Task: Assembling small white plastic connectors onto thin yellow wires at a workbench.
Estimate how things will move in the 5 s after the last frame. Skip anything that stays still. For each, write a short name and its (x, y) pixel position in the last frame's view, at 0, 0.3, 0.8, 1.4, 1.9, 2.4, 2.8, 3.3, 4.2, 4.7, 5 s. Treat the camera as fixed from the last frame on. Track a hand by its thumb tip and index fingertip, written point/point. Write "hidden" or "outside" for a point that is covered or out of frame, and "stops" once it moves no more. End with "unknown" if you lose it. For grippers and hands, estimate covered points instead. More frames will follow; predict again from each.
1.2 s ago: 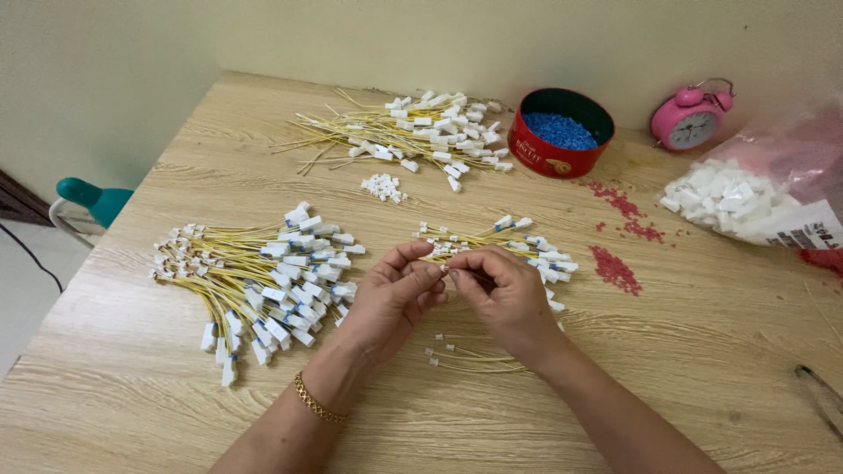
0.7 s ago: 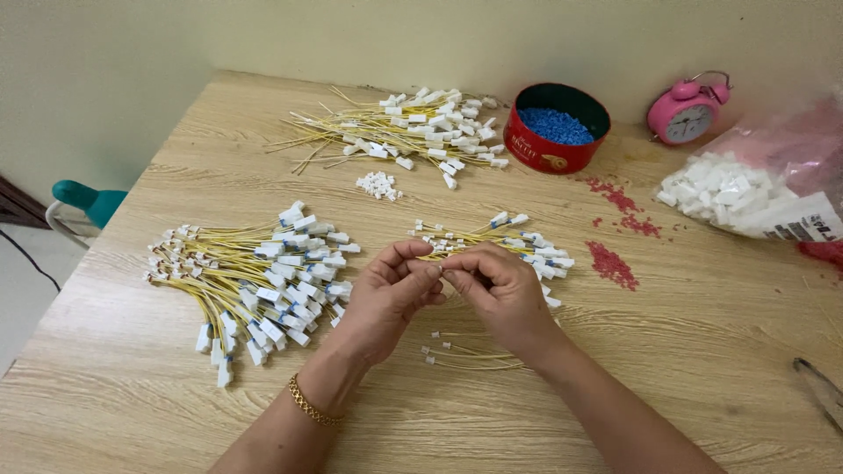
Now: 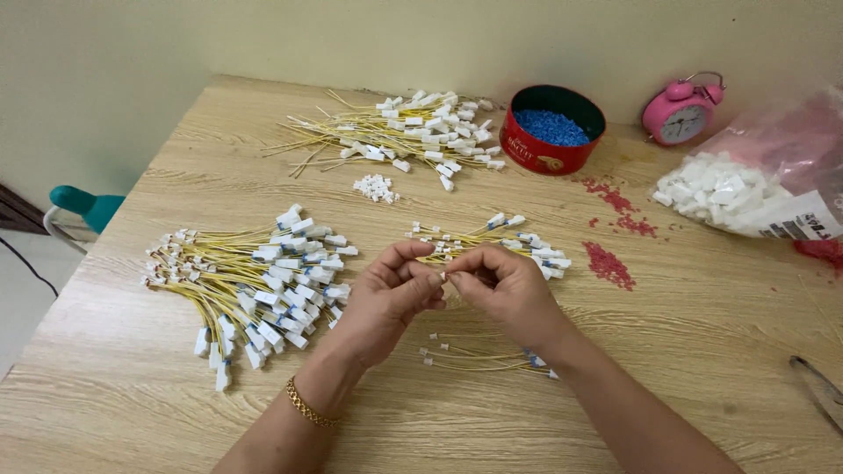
yellow wire with white connectors: (445, 276) (448, 279) (463, 349) hidden hidden hidden hidden hidden hidden hidden hidden
yellow wire with white connectors: hidden hidden hidden hidden (471, 267) (474, 280) (474, 283) (445, 272) (441, 274) (448, 284) (446, 298)
left hand: (431, 275)/(431, 251) (440, 279)/(442, 256) (417, 278)/(419, 266) (442, 234)/(438, 229) (420, 242)/(426, 234) (422, 257)/(429, 253) (414, 253)/(423, 246) (421, 263)/(420, 239) (434, 275)/(435, 247) (443, 289)/(446, 254) (436, 304)/(444, 253)
right hand: (458, 277)/(450, 272) (457, 282)/(450, 278) (477, 354)/(473, 337) (605, 226)/(607, 223) (582, 222)/(588, 228) (594, 204)/(591, 204) (507, 227)/(497, 222) (443, 262)/(440, 254) (444, 283)/(442, 274) (459, 286)/(450, 283) (456, 301)/(449, 297)

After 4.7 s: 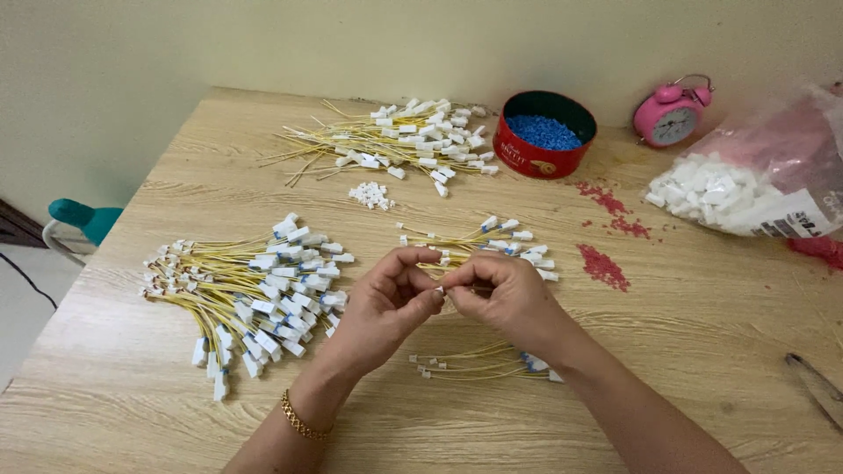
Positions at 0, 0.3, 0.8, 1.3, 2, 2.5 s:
left hand: (438, 295)/(440, 260) (432, 309)/(439, 259) (396, 274)/(395, 253) (393, 263)/(389, 258) (412, 268)/(406, 263) (396, 261)/(401, 258)
right hand: (454, 291)/(445, 289) (451, 306)/(444, 302) (600, 219)/(600, 213) (576, 221)/(584, 219) (594, 209)/(594, 208) (595, 222)/(593, 215)

